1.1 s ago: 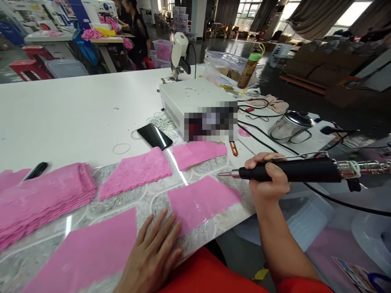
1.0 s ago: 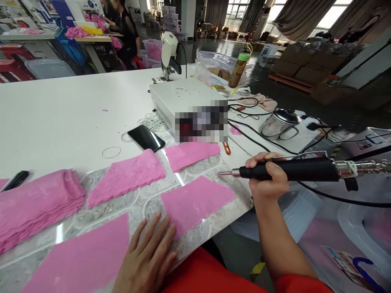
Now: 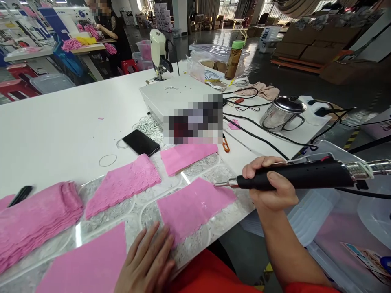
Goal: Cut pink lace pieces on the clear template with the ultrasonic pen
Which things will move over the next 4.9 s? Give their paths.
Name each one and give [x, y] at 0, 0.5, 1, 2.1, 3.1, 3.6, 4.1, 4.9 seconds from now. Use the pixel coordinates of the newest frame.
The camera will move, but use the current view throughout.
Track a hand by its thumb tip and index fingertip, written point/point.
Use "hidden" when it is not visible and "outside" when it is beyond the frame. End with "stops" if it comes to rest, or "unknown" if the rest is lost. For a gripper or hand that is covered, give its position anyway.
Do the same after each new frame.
black ultrasonic pen: [298, 175] [286, 172] [297, 171] [334, 183] hidden hidden [293, 175] [248, 174]
left hand: [165, 253]/[173, 237] [165, 254]/[174, 237] [165, 255]/[173, 237] [168, 256]/[173, 237] [121, 207]/[132, 198] [212, 183]/[219, 187] [221, 182]/[219, 190] [164, 243]/[168, 220]
right hand: [268, 174]/[265, 167] [259, 171]/[256, 165] [266, 170]/[264, 165] [296, 181]/[292, 173] unknown

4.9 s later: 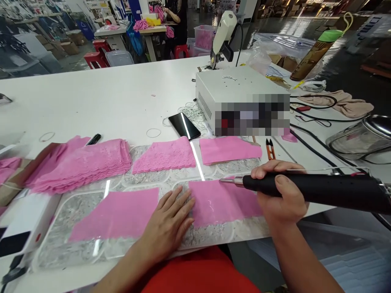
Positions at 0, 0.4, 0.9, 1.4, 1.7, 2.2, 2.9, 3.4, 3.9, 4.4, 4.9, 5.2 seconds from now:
black ultrasonic pen: [324, 189] [319, 187] [292, 184] [295, 184] [291, 183] hidden hidden [355, 224] [302, 203] stops
layered pink lace panel: [225, 201] [225, 201] [225, 201] [225, 201] [225, 201] [225, 201] [225, 201] [229, 212] [141, 198] [126, 207] [109, 232] [105, 236]
left hand: [189, 216]/[196, 199] [188, 216]/[194, 201] [190, 219]/[195, 203] [191, 220]/[195, 203] [191, 220]/[195, 204] [215, 211]/[222, 211] [258, 196]/[255, 201] [257, 203]/[257, 209] [107, 205]/[116, 206] [97, 214]/[103, 214] [76, 238]/[84, 242] [67, 243]/[78, 244]
right hand: [276, 177]/[278, 172] [269, 176]/[271, 173] [249, 176]/[251, 171] [248, 178]/[250, 171] [245, 177]/[248, 173] unknown

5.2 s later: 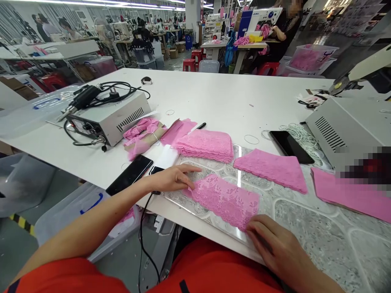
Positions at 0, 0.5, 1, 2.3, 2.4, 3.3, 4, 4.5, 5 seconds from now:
layered pink lace panel: [225, 199] [225, 196] [204, 123] [204, 136] stops
sheer pink lace piece: hidden hidden hidden [258, 155] [262, 157] [233, 190] stops
sheer pink lace piece: hidden hidden hidden hidden hidden [266, 160] [276, 162] [279, 163] [285, 162]
left hand: [189, 186]/[195, 192] [192, 183]/[193, 187] [182, 124]/[179, 127] [241, 150]/[242, 156] [235, 156]/[236, 161] [241, 166]/[241, 160] [243, 156]/[240, 157] [258, 167]/[256, 169] [272, 170]/[265, 163]
right hand: [253, 230]/[248, 231] [254, 213]/[255, 222] [232, 124]/[230, 126] [273, 165]/[266, 163] [286, 172]/[275, 169] [264, 172]/[256, 168] [245, 160]/[243, 162] [279, 149]/[275, 151] [299, 149]/[295, 148]

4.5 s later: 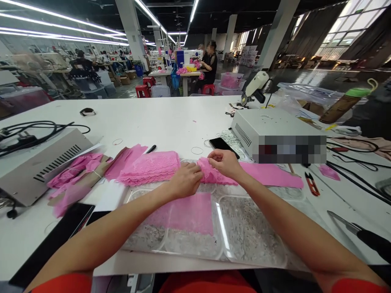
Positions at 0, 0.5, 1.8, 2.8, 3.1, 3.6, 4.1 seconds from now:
sheer pink lace piece: [213, 171] [216, 169] [273, 218] [273, 218] [273, 218] hidden hidden
plain pink fabric piece: hidden hidden [266, 171] [275, 173] [281, 210] [279, 218] [280, 218]
left hand: [200, 178]/[201, 180] [211, 178]/[207, 173] [253, 176]/[250, 169] [257, 170]/[253, 173] [253, 211]/[249, 214] [250, 226]/[249, 233] [248, 242]/[251, 239]
right hand: [209, 160]/[207, 162] [219, 157]/[217, 157] [277, 173]/[273, 174] [285, 179]/[280, 178] [305, 221]/[293, 220] [310, 232]/[299, 227] [288, 238]/[281, 235]

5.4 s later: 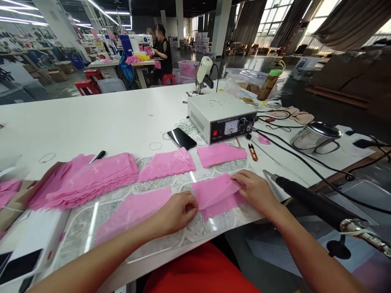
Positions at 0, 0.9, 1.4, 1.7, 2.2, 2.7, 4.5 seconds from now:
black ultrasonic pen: [310, 201] [310, 201] [310, 201] [310, 201] [310, 201] [310, 201] [324, 206]
plain pink fabric piece: [220, 199] [229, 194] stops
plain pink fabric piece: [215, 188] [163, 211] [156, 213] [155, 212] [144, 216] [141, 205] [141, 205]
left hand: [195, 213]/[196, 215] [149, 210]/[146, 216] [129, 210]/[138, 207] [122, 214]/[133, 203] [100, 238]/[107, 244] [160, 221]/[174, 208] [229, 206]/[243, 193]
right hand: [244, 184]/[230, 179] [181, 196]/[180, 194] [172, 193]/[172, 197] [169, 189]/[168, 191] [174, 224]/[164, 225] [227, 195]/[220, 194] [289, 193]/[313, 180]

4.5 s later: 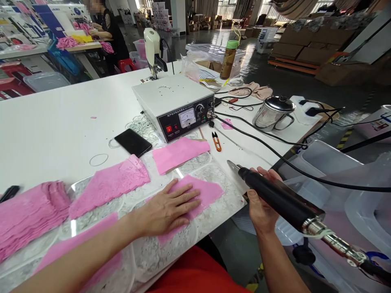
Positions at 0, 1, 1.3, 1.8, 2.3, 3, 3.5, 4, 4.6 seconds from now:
black ultrasonic pen: [280, 199] [314, 195] [310, 195] [319, 199] [254, 244] outside hidden hidden hidden
left hand: [189, 221]/[203, 201] [191, 223]/[202, 203] [190, 222]/[202, 203] [190, 223]/[202, 203] [152, 228]/[170, 223] [146, 243]/[169, 240] [148, 244]/[169, 239] [93, 292]/[119, 264] outside/[107, 280]
right hand: [247, 190]/[268, 171] [292, 186]/[283, 184] [286, 190]/[280, 182] [295, 191]/[289, 179] unknown

